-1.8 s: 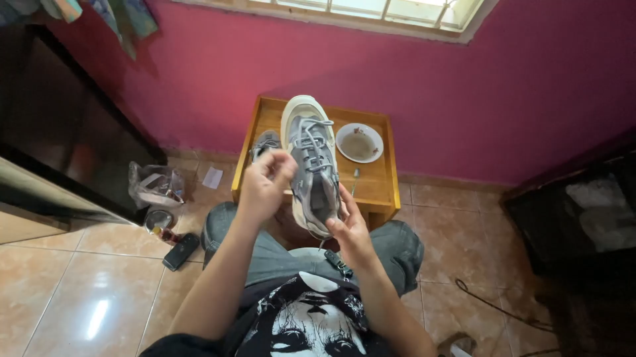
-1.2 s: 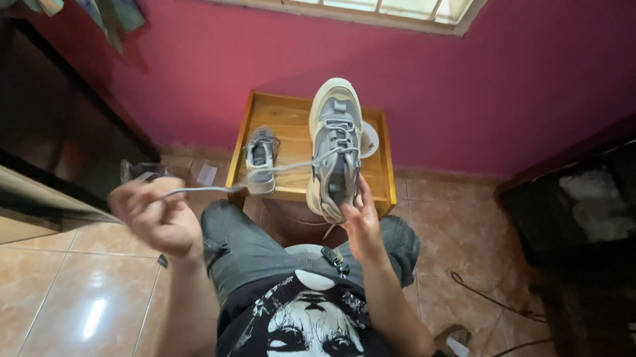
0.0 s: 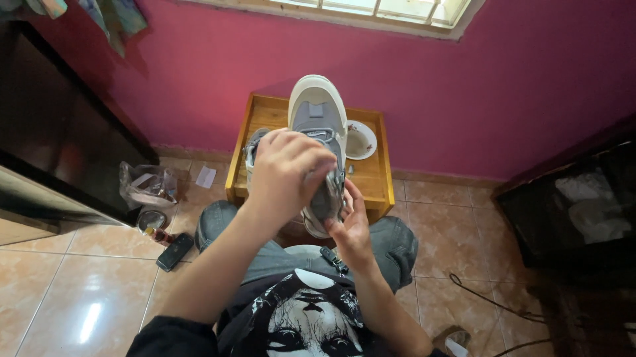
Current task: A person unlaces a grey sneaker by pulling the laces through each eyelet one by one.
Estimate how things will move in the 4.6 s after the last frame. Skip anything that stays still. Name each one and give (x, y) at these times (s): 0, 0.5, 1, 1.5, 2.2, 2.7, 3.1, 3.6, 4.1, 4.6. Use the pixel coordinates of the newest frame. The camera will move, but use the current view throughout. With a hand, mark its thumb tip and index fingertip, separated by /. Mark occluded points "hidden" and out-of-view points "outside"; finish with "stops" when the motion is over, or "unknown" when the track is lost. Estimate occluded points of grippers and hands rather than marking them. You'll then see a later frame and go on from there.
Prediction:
grey and cream sneaker: (321, 142) (327, 150) (328, 158) (336, 155) (333, 150) (342, 138) (346, 145) stops
grey shoelace: (320, 135) (340, 134) hidden hidden (335, 126) (349, 128) (352, 128) (355, 128) (351, 129) (348, 131)
left hand: (334, 165)/(334, 159) (358, 178)/(347, 159) (343, 144)/(343, 138) (360, 157)/(369, 146) (325, 75)/(324, 72) (370, 190)/(377, 189) (336, 144)/(333, 134) (343, 146)/(349, 140) (328, 158)/(343, 146) (334, 152)/(331, 144)
right hand: (324, 224)/(345, 180) (331, 216)/(348, 176) (337, 215)/(348, 180) (344, 209)/(356, 178) (341, 208)/(355, 178) (345, 204)/(363, 173) (348, 206)/(363, 175) (347, 210)/(363, 176) (343, 222)/(365, 174) (331, 223)/(368, 177)

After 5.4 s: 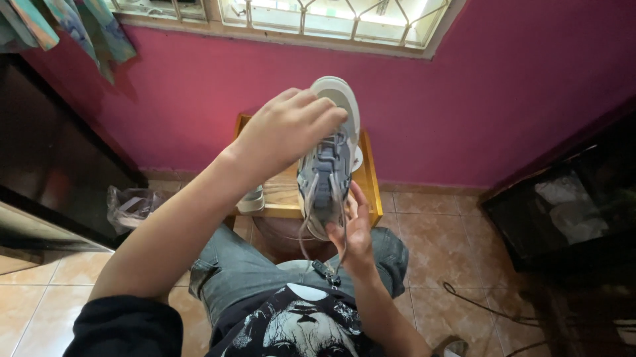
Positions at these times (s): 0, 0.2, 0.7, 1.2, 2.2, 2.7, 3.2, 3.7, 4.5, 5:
left hand: (336, 122)/(340, 118) (334, 132)/(339, 111) (338, 136)/(338, 125) (341, 151)/(328, 119) (309, 118)/(293, 114) (328, 157)/(310, 159) (275, 63)/(277, 72) (329, 158)/(313, 163) (311, 131)/(300, 134) (333, 171)/(326, 163)

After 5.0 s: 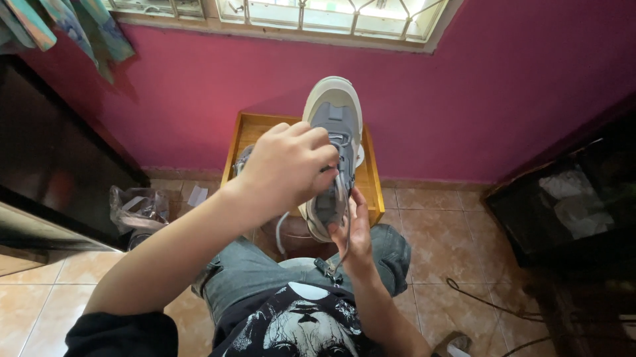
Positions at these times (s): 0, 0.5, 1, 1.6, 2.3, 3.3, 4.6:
grey and cream sneaker: (335, 157) (331, 159) (331, 159) (330, 158) (321, 161) (323, 158) (329, 158)
grey shoelace: (338, 142) (339, 173) (345, 177) (337, 136) (320, 143) (322, 139) (329, 165)
left hand: (332, 170)/(325, 162) (335, 153)/(329, 149) (343, 150)/(341, 153) (329, 114)/(335, 108) (310, 103)/(326, 73) (296, 78)/(318, 55) (364, 201)/(383, 172)
right hand: (323, 224)/(348, 184) (322, 226)/(346, 185) (323, 223)/(347, 183) (332, 223)/(350, 185) (328, 225)/(341, 188) (334, 223)/(344, 186) (337, 220)/(356, 182)

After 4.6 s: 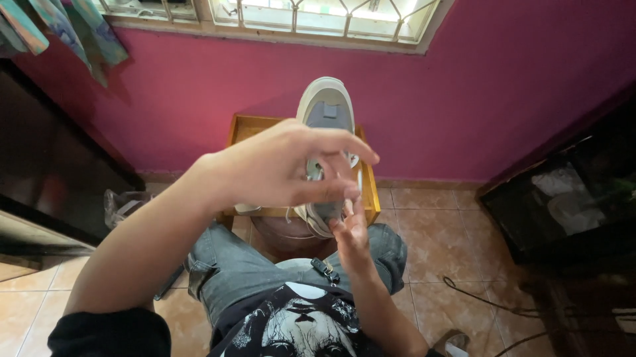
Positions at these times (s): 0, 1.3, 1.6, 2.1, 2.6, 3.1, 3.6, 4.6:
grey shoelace: (323, 164) (327, 142) (330, 134) (331, 139) (339, 145) (306, 176) (318, 158) (302, 173)
left hand: (358, 198)/(376, 170) (320, 144)/(312, 143) (316, 116)/(308, 111) (331, 134)/(324, 127) (335, 143)/(353, 123) (343, 136)/(339, 134) (336, 123)/(355, 113) (333, 137)/(327, 139)

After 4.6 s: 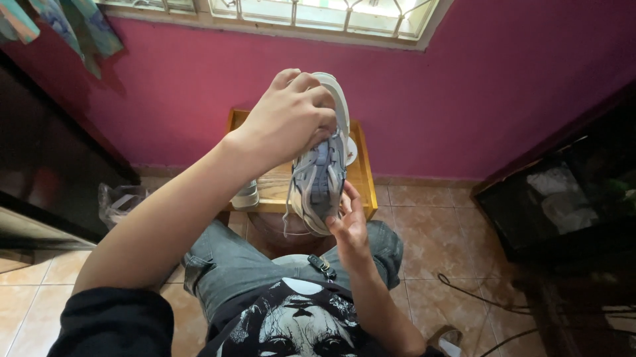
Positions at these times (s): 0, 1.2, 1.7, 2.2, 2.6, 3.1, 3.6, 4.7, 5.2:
grey and cream sneaker: (320, 156) (324, 152) (331, 150) (322, 154) (307, 162) (308, 161) (308, 161) (306, 160) (310, 153)
grey shoelace: (301, 169) (316, 155) (337, 130) (288, 191) (318, 118) (314, 113) (306, 102) (298, 131) (309, 135)
left hand: (333, 132)/(327, 135) (327, 130)/(326, 114) (326, 142)/(315, 141) (335, 129)/(312, 125) (315, 111)/(311, 99) (299, 99)/(283, 103) (305, 106)/(281, 114) (279, 97)/(272, 107) (338, 227)/(338, 216)
right hand: (329, 218)/(340, 182) (330, 220)/(347, 180) (326, 220)/(351, 178) (323, 214)/(343, 181) (313, 212)/(329, 183) stops

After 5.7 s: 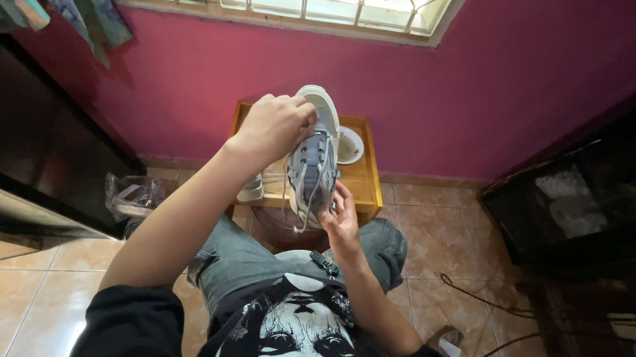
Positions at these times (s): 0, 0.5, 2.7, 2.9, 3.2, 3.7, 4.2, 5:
grey and cream sneaker: (315, 157) (311, 157) (299, 181) (300, 188) (303, 180) (320, 167) (341, 170) (340, 171)
grey shoelace: (315, 131) (315, 134) hidden hidden hidden (294, 59) (293, 84) (293, 161)
right hand: (319, 213)/(336, 181) (319, 215)/(334, 183) (312, 226)/(321, 194) (317, 225)/(325, 195) (318, 224)/(324, 193) (330, 208)/(340, 185) (344, 206)/(354, 191) (343, 210)/(356, 192)

